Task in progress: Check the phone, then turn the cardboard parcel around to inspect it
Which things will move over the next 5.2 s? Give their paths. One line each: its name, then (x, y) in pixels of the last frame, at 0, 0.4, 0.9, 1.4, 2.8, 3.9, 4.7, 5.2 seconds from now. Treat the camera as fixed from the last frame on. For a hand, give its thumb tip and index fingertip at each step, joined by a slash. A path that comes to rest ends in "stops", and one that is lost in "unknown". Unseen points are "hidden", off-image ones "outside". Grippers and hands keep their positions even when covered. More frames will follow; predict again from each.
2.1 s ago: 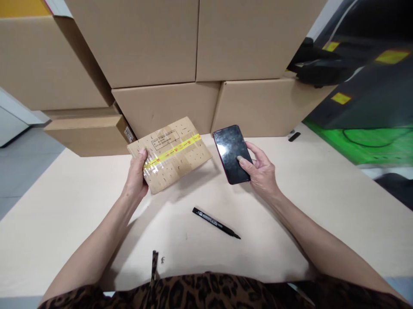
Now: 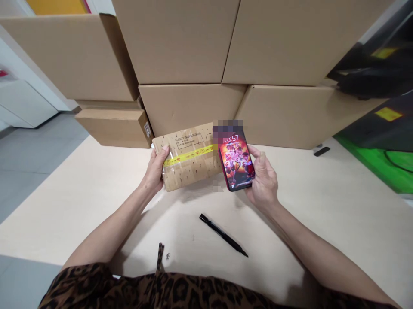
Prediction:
cardboard parcel with yellow tape: (187, 156) (192, 156) (194, 157) (194, 157) (193, 153) (212, 130) (213, 140) (225, 142)
black smartphone with red edge: (236, 159) (258, 155) (260, 159) hidden (268, 162) stops
left hand: (171, 144)/(171, 140) (171, 144)/(171, 139) (173, 142)/(175, 139) (172, 144)/(173, 139) (166, 142)/(175, 141) (163, 149)/(156, 133) (178, 158)/(185, 141) (189, 175)/(185, 156)
right hand: (259, 152)/(246, 148) (273, 149)/(270, 156) (270, 151)/(269, 159) unknown

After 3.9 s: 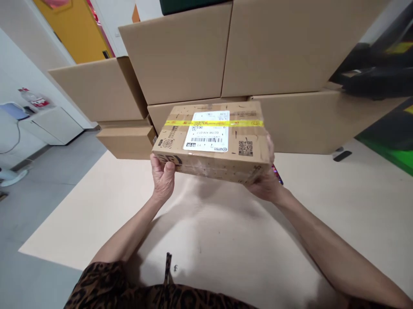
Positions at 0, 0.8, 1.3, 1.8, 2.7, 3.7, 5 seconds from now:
cardboard parcel with yellow tape: (213, 142) (214, 152) (226, 153) (205, 161) (217, 166) (209, 165) (227, 139)
left hand: (168, 162)/(162, 146) (181, 170)/(189, 153) (193, 185)/(189, 167) (170, 159)/(175, 139) (187, 172)/(188, 153) (172, 150)/(176, 151) (154, 138)/(189, 137)
right hand: (223, 180)/(247, 136) (235, 182)/(254, 130) unknown

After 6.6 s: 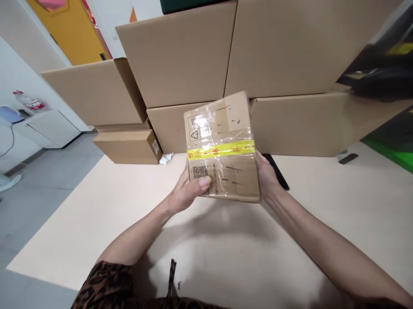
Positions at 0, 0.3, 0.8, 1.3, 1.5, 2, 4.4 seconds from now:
cardboard parcel with yellow tape: (221, 149) (235, 147) (241, 184) (223, 169) (227, 177) (224, 162) (214, 153)
left hand: (204, 179)/(201, 142) (208, 170)/(209, 141) (211, 163)/(219, 163) (199, 156)/(191, 153) (203, 160)/(193, 151) (206, 186)/(185, 130) (210, 181)/(213, 159)
right hand: (247, 147)/(242, 148) (266, 136)/(262, 133) unknown

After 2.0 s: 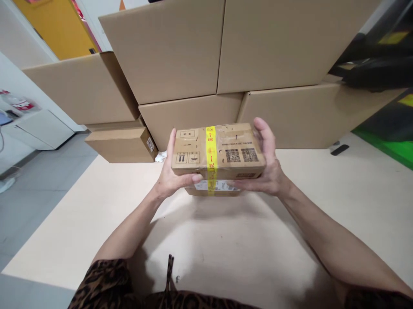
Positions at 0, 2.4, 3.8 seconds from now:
cardboard parcel with yellow tape: (217, 157) (208, 149) (213, 150)
left hand: (199, 181)/(178, 126) (205, 176)/(207, 154) (202, 172)/(184, 128)
right hand: (228, 190)/(255, 117) (247, 136)/(232, 135) (233, 172)/(249, 119)

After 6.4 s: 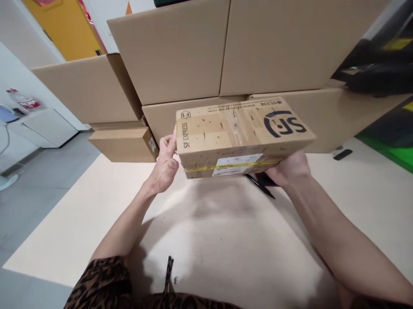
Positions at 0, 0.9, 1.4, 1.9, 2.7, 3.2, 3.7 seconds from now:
cardboard parcel with yellow tape: (240, 137) (220, 134) (219, 135) (213, 140) (214, 146) (235, 138) (227, 142)
left hand: (172, 164)/(186, 130) (177, 140)/(183, 128) (202, 174)/(183, 127) (209, 187)/(179, 127) (184, 148)/(179, 136) (200, 168)/(180, 126) (194, 168)/(170, 124)

